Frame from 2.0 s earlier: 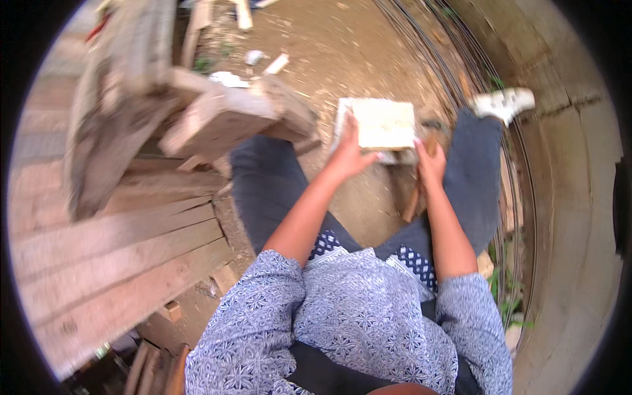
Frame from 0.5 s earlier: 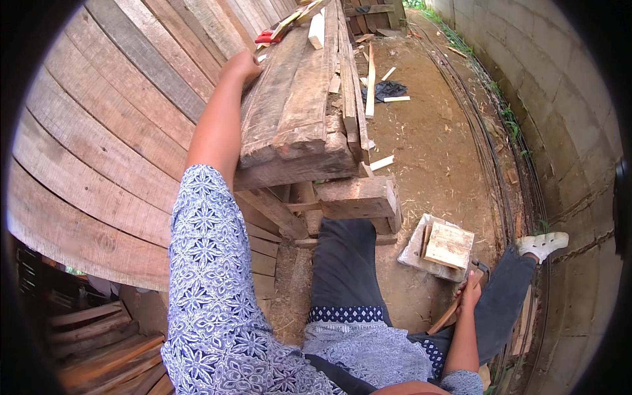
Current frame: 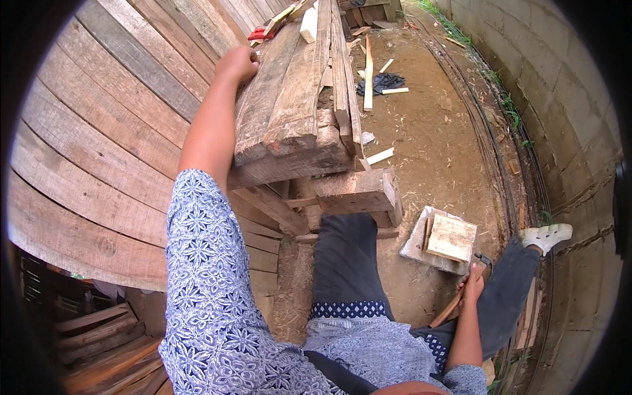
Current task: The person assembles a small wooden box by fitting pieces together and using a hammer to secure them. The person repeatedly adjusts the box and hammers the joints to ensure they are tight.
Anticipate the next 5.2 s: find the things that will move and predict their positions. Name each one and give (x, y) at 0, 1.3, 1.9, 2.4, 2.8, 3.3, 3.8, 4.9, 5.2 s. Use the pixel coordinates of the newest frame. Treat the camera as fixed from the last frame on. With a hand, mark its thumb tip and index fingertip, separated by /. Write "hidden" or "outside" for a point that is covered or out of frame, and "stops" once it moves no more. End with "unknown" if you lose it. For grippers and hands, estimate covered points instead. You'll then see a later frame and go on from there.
small pale wooden box: (451, 239) (444, 233) (448, 243) (461, 239) (468, 236) (454, 243) stops
claw hammer with wooden handle: (463, 291) (457, 288) (462, 289) (471, 286) (472, 286) (468, 287) (466, 289) (465, 289) (470, 277)
small metal nail: hidden (424, 286) (429, 228) (434, 226) (443, 222) (429, 233) (436, 231) stops
left hand: (255, 66)/(256, 62) (417, 284)/(421, 281) (427, 229)/(428, 227) (432, 225)/(434, 224) (441, 222)/(443, 219) (428, 232)/(429, 230) (433, 232)/(434, 230) stops
right hand: (474, 263)/(469, 272) (466, 260)/(462, 269) (462, 264)/(465, 271) (477, 261)/(478, 264) (480, 261)/(481, 262) (470, 262)/(474, 266) (469, 262)/(474, 267) (469, 262)/(472, 268) (467, 260)/(472, 259)

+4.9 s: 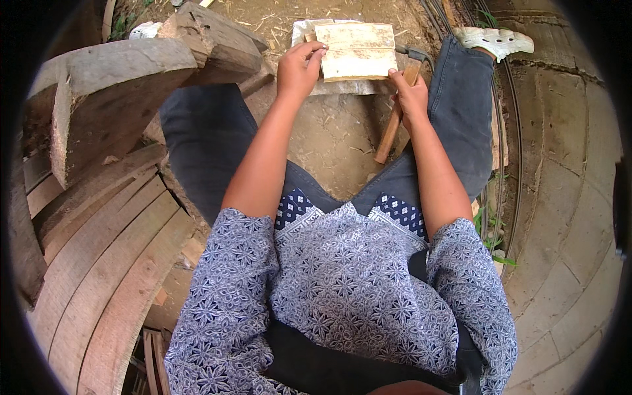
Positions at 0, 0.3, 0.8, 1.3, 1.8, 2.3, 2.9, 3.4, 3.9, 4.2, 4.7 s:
claw hammer with wooden handle: (400, 104) (403, 91) (374, 85) (371, 88) (374, 77) (368, 89) (384, 74) (378, 79) (379, 79) (380, 77) (385, 104)
left hand: (323, 51)/(323, 47) (324, 52)/(325, 47) (325, 52)/(325, 47) (323, 52)/(324, 47) (325, 53)/(326, 48) (325, 52)/(325, 48) (333, 56)/(324, 53) (328, 53)/(322, 57) (330, 56)/(322, 56) (330, 56)/(322, 55) (346, 70)/(319, 59)
right hand: (391, 70)/(398, 76) (391, 70)/(397, 67) (353, 72)/(358, 56) (350, 71)/(358, 67) (351, 65)/(355, 50) (343, 65)/(346, 53) (359, 53)/(361, 43) (362, 54)/(367, 45) (362, 53)/(371, 45) (364, 52)/(370, 44) (373, 72)/(368, 70)

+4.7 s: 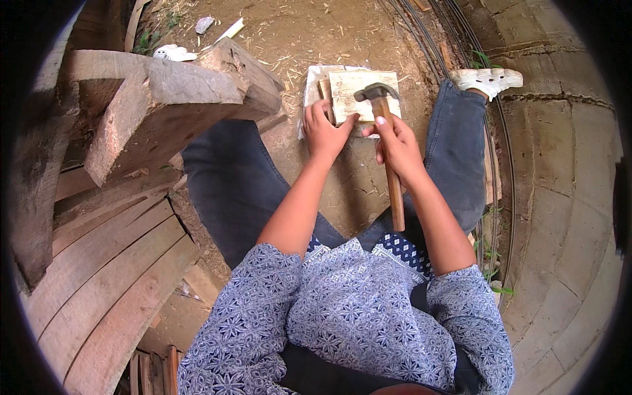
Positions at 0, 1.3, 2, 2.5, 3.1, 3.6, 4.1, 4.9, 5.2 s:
small pale wooden box: (361, 97) (337, 100) (346, 102) (343, 105) (337, 105) (339, 105) (340, 103) (349, 103) (353, 100)
claw hammer with wooden handle: (387, 148) (374, 152) (394, 144) (390, 148) (390, 140) (399, 132) (397, 138) (398, 135) (401, 134)
left hand: (352, 115)/(328, 103) (355, 102)/(307, 78) (356, 109)/(353, 75) (366, 94)/(364, 89) (368, 93)/(366, 90) (368, 94)/(366, 90) (371, 97)/(362, 84) (365, 123)/(344, 72) (366, 120)/(344, 70)
right hand: (378, 118)/(373, 116) (375, 122)/(378, 122) (394, 119)/(393, 111) (386, 126)/(390, 113) (383, 114)/(393, 100) (388, 113)/(394, 94) (384, 111)/(391, 94) (388, 109)/(396, 90) (389, 106)/(395, 90)

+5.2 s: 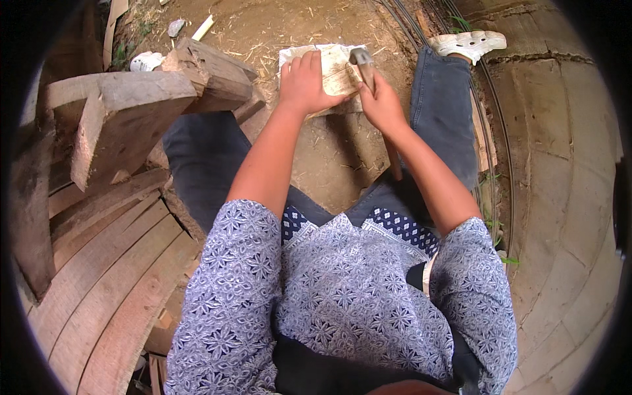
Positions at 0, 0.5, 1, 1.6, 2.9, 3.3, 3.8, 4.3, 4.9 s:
small pale wooden box: (327, 80) (325, 83) (329, 80) (323, 80) (325, 78) (315, 107) (319, 125) (322, 123) (301, 133)
claw hammer with wooden handle: (378, 107) (391, 91) (382, 104) (393, 75) (379, 105) (389, 143) (373, 141) (382, 140) (395, 151)
orange-brown wood block: (355, 75) (355, 75) (355, 75) (355, 75) hidden (344, 104) (356, 112) (363, 109) (385, 109)
left hand: (344, 98)/(314, 52) (339, 100)/(309, 54) (342, 98)/(314, 52) (339, 102)/(310, 56) (334, 111)/(314, 54) (326, 116)/(306, 75) (333, 131)/(325, 103) (334, 132)/(318, 101) (281, 139)/(302, 102)
right hand: (361, 80)/(367, 64) (371, 75)/(377, 59) (365, 77)/(371, 72) (369, 58)/(373, 53) (357, 82)/(358, 87) (396, 106)/(390, 112) (356, 125)/(359, 99) (366, 110)/(356, 101) (395, 112)/(375, 94)

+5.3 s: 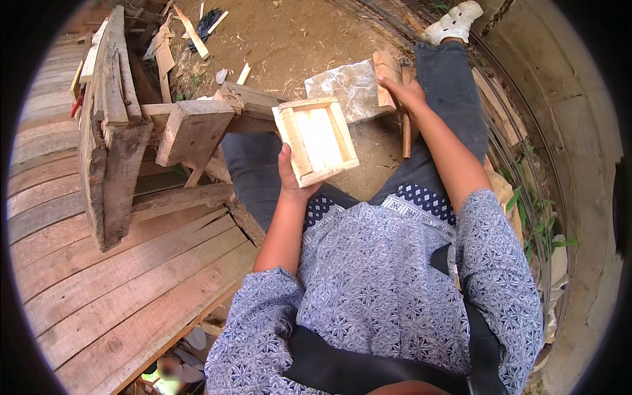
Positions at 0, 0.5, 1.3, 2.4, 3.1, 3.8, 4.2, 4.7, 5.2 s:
small pale wooden box: (316, 140) (331, 122) (353, 122) (327, 97) (315, 90) (318, 86) (318, 85) (320, 84) (324, 80)
claw hammer with wooden handle: (407, 109) (406, 118) (387, 102) (384, 116) (361, 130) (374, 129) (369, 130) (370, 125) (372, 137)
orange-brown wood block: (387, 80) (398, 96) stops
left hand: (289, 147)/(313, 123) (320, 137)/(325, 116) (336, 116)/(332, 107) (320, 105)/(319, 105) (319, 92)/(314, 89) (325, 87)/(318, 82) (326, 85)/(318, 79) (327, 84)/(314, 77) (334, 81)/(317, 73)
right hand: (380, 82)/(402, 87) (387, 89)/(408, 93) (357, 110)/(360, 88) (362, 97)/(367, 106) (347, 114)/(350, 104) (360, 111)/(361, 106) stops

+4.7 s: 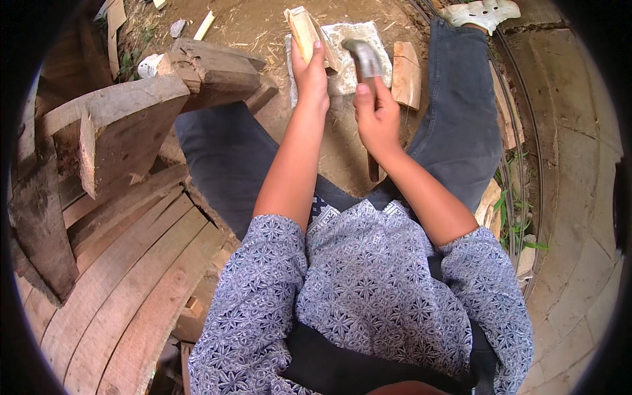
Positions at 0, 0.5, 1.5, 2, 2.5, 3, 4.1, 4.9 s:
small pale wooden box: (311, 41) (317, 37) (317, 39) (307, 47) (321, 45) (331, 36) (327, 38) (323, 40)
claw hammer with wooden handle: (370, 104) (370, 117) (379, 100) (375, 111) (371, 116) (379, 111) (383, 98) (391, 101)
left hand: (321, 43)/(303, 32) (331, 41)/(308, 28) (328, 43)/(309, 28) (284, 53)/(295, 52) (309, 49)/(302, 54) (331, 41)/(312, 44) (334, 41)/(312, 43) (321, 44)/(304, 47)
right hand: (355, 89)/(360, 78) (357, 87)/(360, 79) (371, 83)/(365, 71) (369, 82)/(362, 79) (359, 90)/(359, 81) (370, 84)/(371, 80) (374, 81)/(366, 71) (393, 73)/(380, 88)

